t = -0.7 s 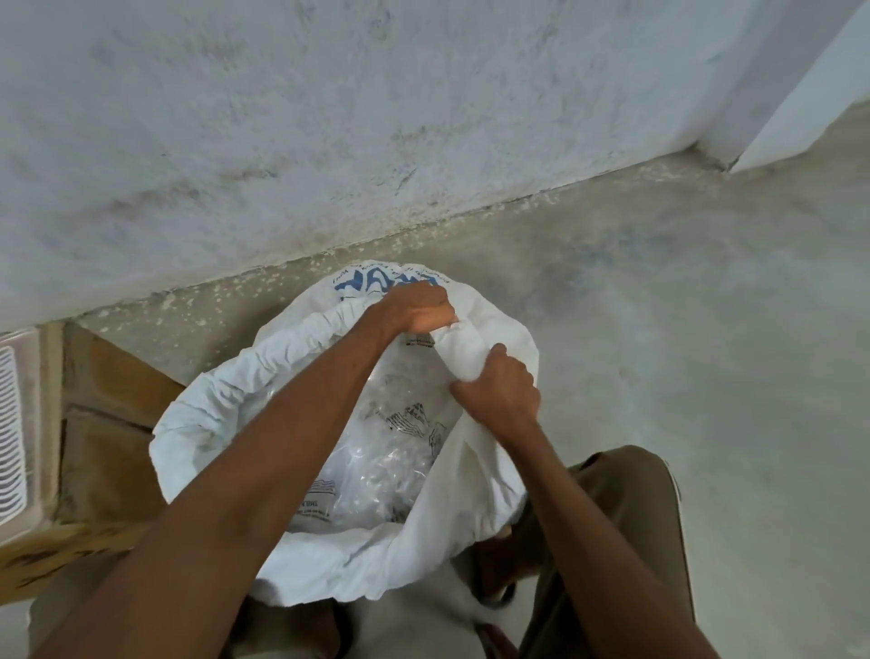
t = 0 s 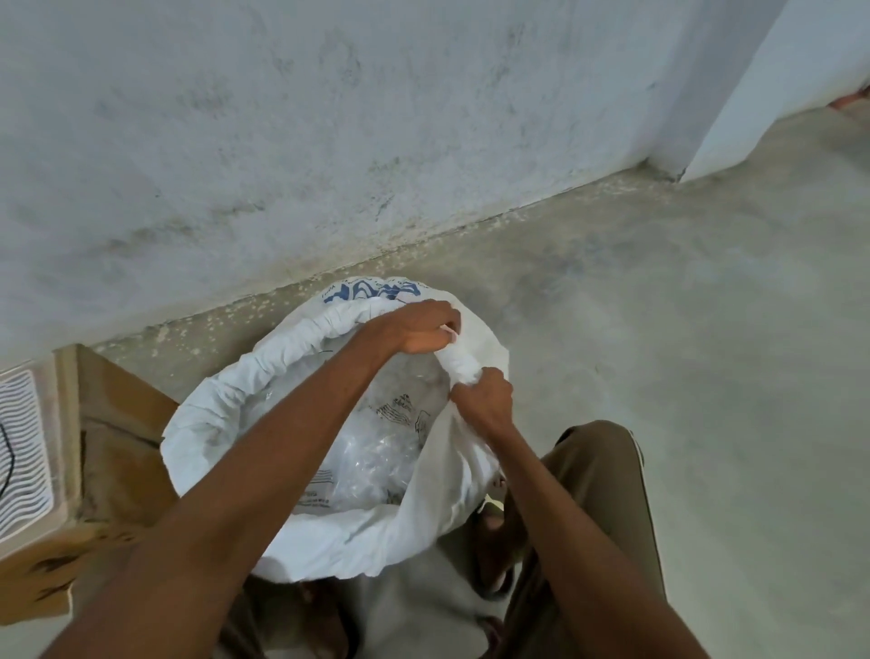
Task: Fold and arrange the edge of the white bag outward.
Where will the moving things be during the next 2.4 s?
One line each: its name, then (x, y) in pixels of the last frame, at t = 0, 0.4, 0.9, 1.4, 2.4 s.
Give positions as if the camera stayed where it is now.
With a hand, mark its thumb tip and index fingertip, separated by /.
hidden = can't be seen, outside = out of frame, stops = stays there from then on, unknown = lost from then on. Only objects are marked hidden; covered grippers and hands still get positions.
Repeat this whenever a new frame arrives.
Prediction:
white woven sack with blue lettering: (337, 427) (330, 434) (331, 432) (331, 429) (339, 456)
left hand: (450, 337)/(453, 336) (457, 341)/(444, 348) (468, 352)/(458, 358) (452, 397)/(438, 362) (400, 543)/(384, 516)
right hand: (451, 390)/(469, 384) (419, 403)/(482, 375) (438, 405)/(470, 393) (460, 412)/(455, 407) (444, 454)/(469, 447)

